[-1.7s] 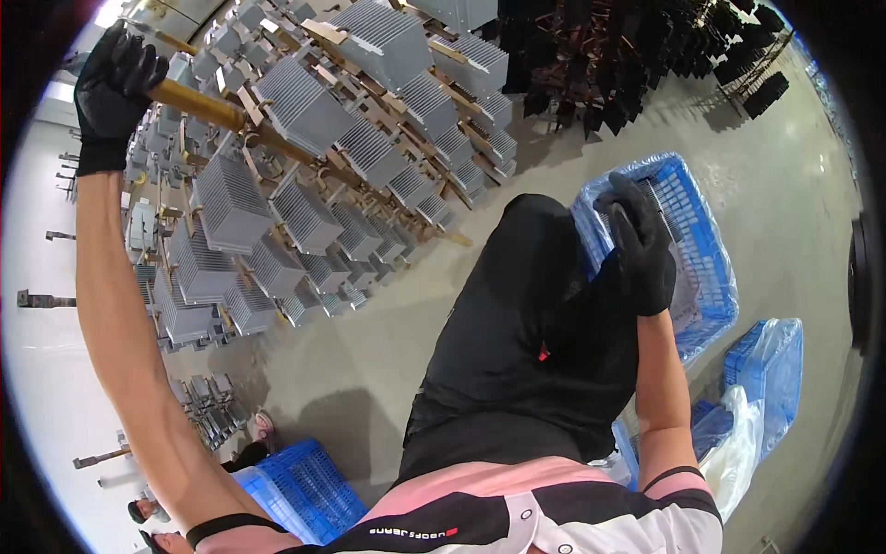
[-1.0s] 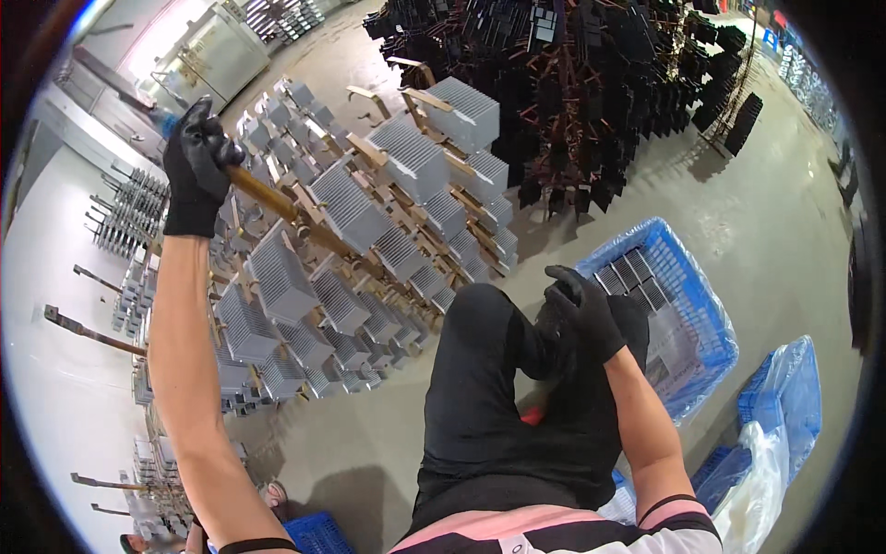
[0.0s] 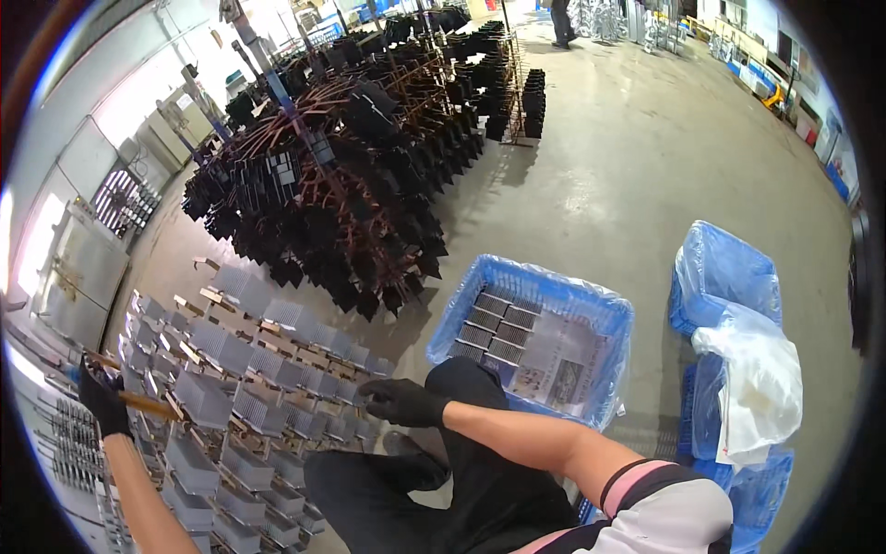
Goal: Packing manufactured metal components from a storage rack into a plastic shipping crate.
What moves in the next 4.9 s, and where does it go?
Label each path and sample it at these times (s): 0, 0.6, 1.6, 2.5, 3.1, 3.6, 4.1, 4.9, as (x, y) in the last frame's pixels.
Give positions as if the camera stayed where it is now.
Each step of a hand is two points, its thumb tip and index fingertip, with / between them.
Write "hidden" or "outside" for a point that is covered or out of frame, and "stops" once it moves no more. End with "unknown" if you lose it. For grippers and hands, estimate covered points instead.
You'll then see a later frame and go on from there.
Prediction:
metal hanging rack with brass pole: (249, 422) (226, 439) stops
silver finned heat sink: hidden hidden (185, 552) (187, 547) (187, 552) (254, 513) (395, 406) (482, 366)
left hand: (81, 364)/(82, 357) (100, 472)/(100, 477) (177, 553)/(183, 550) (192, 553)/(191, 544) outside/(177, 540) outside (398, 460)/(346, 429) (333, 480)/(303, 465)
right hand: (364, 408)/(358, 392) (368, 431)/(356, 420) (374, 414)/(365, 404) (373, 417)/(365, 405) (373, 417)/(365, 406) (368, 460)/(355, 438) (409, 446)/(410, 389) (478, 373)/(474, 359)

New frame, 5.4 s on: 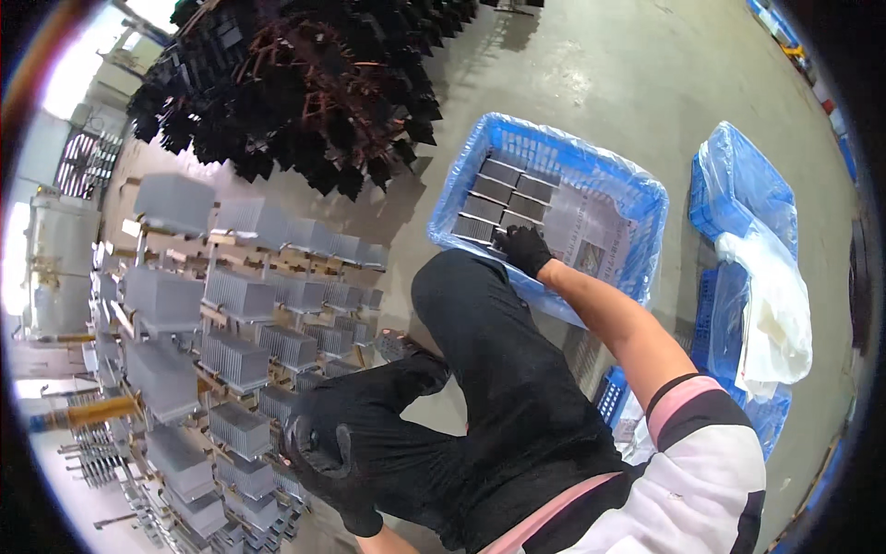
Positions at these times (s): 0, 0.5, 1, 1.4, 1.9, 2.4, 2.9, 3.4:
silver finned heat sink: (180, 461) (180, 461) (197, 489) (198, 475) (200, 485) (309, 488) (539, 187) (574, 190)
left hand: (336, 430)/(300, 423) (283, 523)/(269, 527) (187, 514)/(198, 521) (194, 503)/(207, 503) (199, 511)/(190, 491) (343, 503)/(297, 500) (354, 416)/(310, 405) (332, 416)/(303, 410)
right hand: (501, 247)/(495, 237) (516, 208)/(510, 207) (363, 345)/(346, 329) (368, 396)/(347, 388) (368, 386)/(349, 376) (384, 502)/(322, 450) (547, 212)/(557, 170) (574, 197)/(572, 175)

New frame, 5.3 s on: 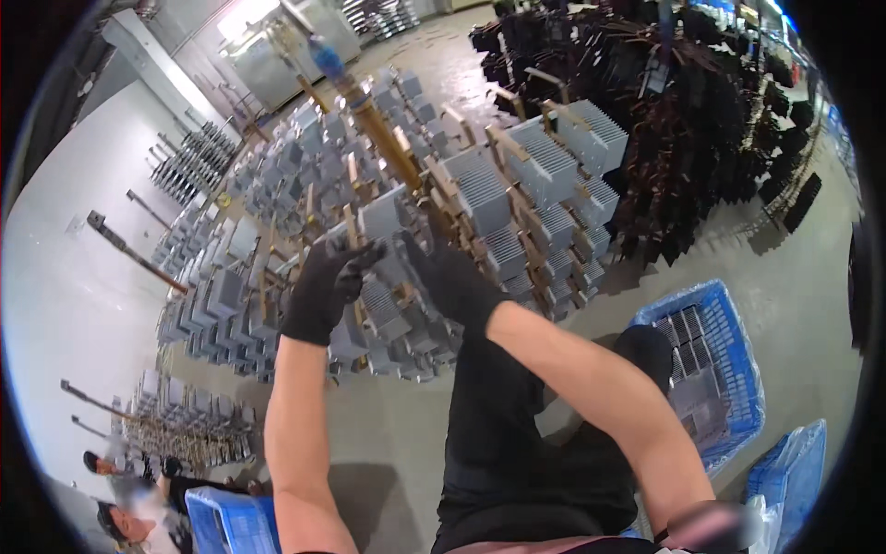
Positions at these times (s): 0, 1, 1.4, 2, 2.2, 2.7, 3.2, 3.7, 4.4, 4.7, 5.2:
silver finned heat sink: (389, 233) (417, 285) (578, 353) (707, 390) (701, 384) (699, 379) hidden hidden hidden hidden hidden
silver finned heat sink: (473, 190) (473, 190) (473, 190) (473, 190) (473, 190) (473, 190) (473, 190) (464, 195) (470, 190) (489, 195) (491, 194)
left hand: (355, 242)/(363, 240) (396, 332)/(381, 291) (527, 360)/(516, 318) (504, 330)/(494, 297) (504, 335)/(499, 305) (511, 337)/(501, 310) (362, 319)/(350, 312) (456, 189)/(414, 165) (480, 191)/(443, 166) (492, 192)/(446, 161) (481, 260)/(420, 198)
right hand: (406, 258)/(407, 220) (442, 285)/(434, 257) (592, 391)/(605, 316) (697, 400)/(716, 381) (693, 394)/(707, 374) (695, 383)/(700, 370) (652, 308)/(652, 290) (554, 347)/(551, 332) (555, 331)/(551, 308) (509, 252)/(509, 230) (514, 192)/(497, 213)

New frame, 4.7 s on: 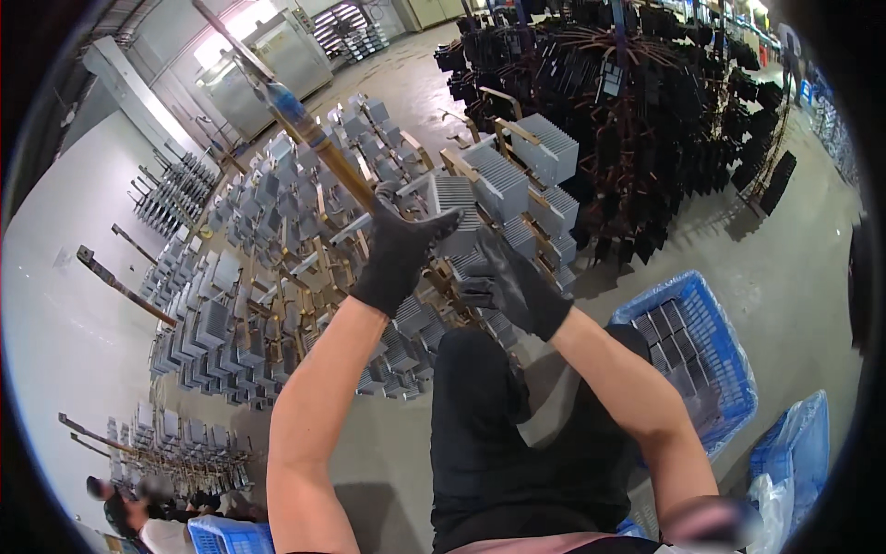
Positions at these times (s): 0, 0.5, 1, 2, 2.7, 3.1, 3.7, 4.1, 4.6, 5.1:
silver finned heat sink: (454, 212) (449, 212) (545, 334) (678, 380) (682, 370) hidden hidden hidden hidden (681, 378)
silver finned heat sink: (494, 180) (494, 180) (494, 180) (494, 180) (494, 180) (494, 180) (490, 174) (496, 179) (609, 349) (677, 388)
left hand: (452, 209)/(408, 184) (443, 275)/(384, 222) (515, 354)/(508, 313) (501, 345)/(499, 318) (494, 349)/(490, 327) (462, 221)/(475, 188) (472, 190)/(495, 167) (487, 242)/(499, 188) (590, 355)/(582, 321) (540, 334)/(543, 327)
right hand: (474, 265)/(474, 244) (471, 208)/(459, 229) (572, 367)/(583, 300) (675, 386)/(681, 367) (677, 369)/(680, 357) (579, 252)/(577, 214) (497, 186)/(496, 172) (516, 180)/(502, 178) (619, 366)/(622, 312) (678, 400)/(698, 376)

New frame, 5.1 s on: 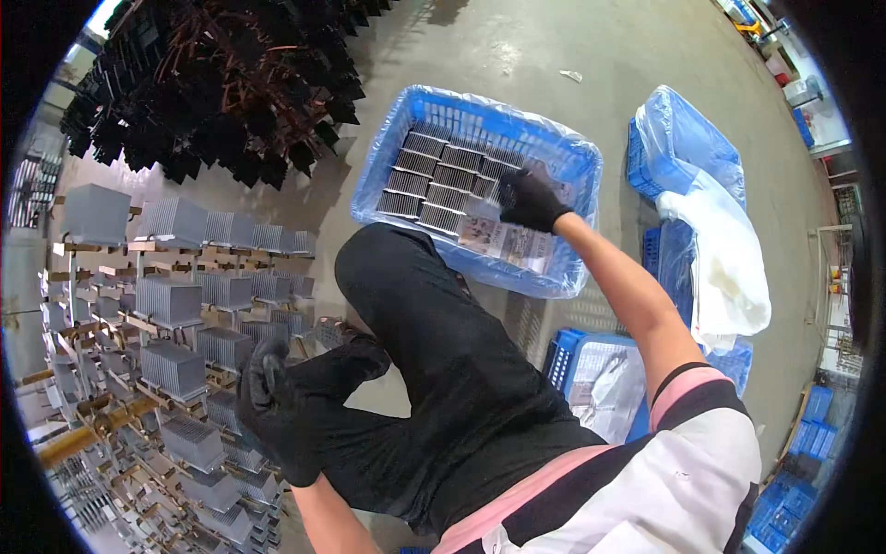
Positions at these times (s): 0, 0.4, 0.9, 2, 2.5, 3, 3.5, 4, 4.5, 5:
silver finned heat sink: (490, 205) (482, 216) (471, 210) hidden hidden hidden (483, 210) stops
silver finned heat sink: (97, 215) (97, 215) (97, 215) (96, 220) (163, 217) (376, 212) (473, 230) (477, 228) hidden hidden
left hand: (274, 363)/(272, 348) (275, 382)/(268, 369) (277, 393)/(266, 380) (88, 223)/(87, 202) (163, 328)/(150, 288) (339, 225)/(321, 198) (245, 331)/(233, 311) (270, 344)/(260, 326) (213, 499)/(204, 496) (224, 551)/outside
right hand: (503, 215)/(503, 175) (480, 217)/(476, 199) (465, 210)/(459, 200) (102, 190)/(99, 218) (193, 188)/(185, 169) (423, 248)/(394, 168) (477, 243)/(470, 217) (473, 240)/(468, 209) (365, 180)/(354, 156) (251, 515)/(229, 492)

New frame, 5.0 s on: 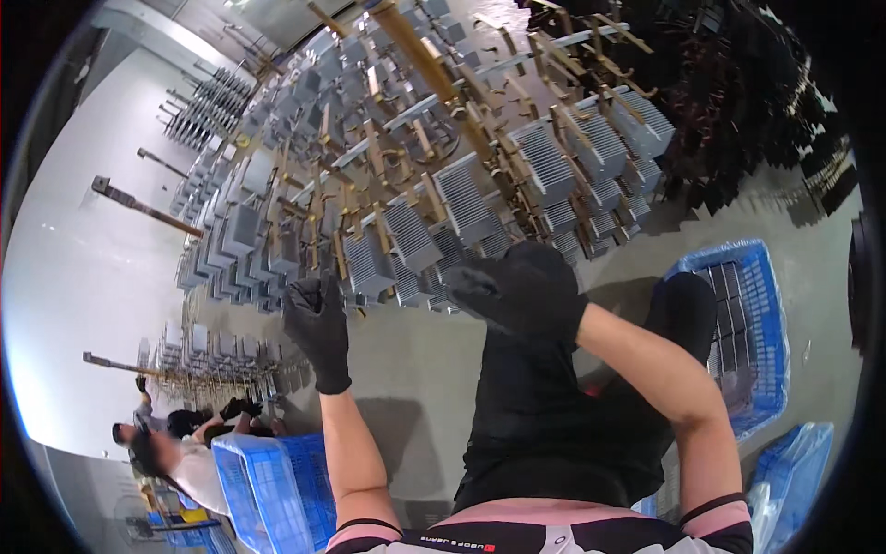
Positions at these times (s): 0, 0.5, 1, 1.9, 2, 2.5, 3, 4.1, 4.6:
silver finned heat sink: (368, 263) (370, 268) (374, 267) (462, 312) (567, 284) (747, 378) (742, 382) (742, 353) hidden
left hand: (333, 275)/(327, 291) (362, 271)/(356, 277) (372, 280)/(364, 257) (439, 345)/(405, 327) (553, 339)/(523, 298) (564, 277)/(557, 242) (568, 277)/(564, 242) (424, 290)/(410, 282) (384, 268)/(381, 278)
right hand: (459, 299)/(460, 267) (440, 316)/(444, 305) (441, 315)/(443, 301) (493, 370)/(507, 293) (564, 339)/(612, 264) (747, 381)/(765, 371) (748, 382)/(752, 375) (741, 355)/(748, 339) (637, 264)/(632, 245)

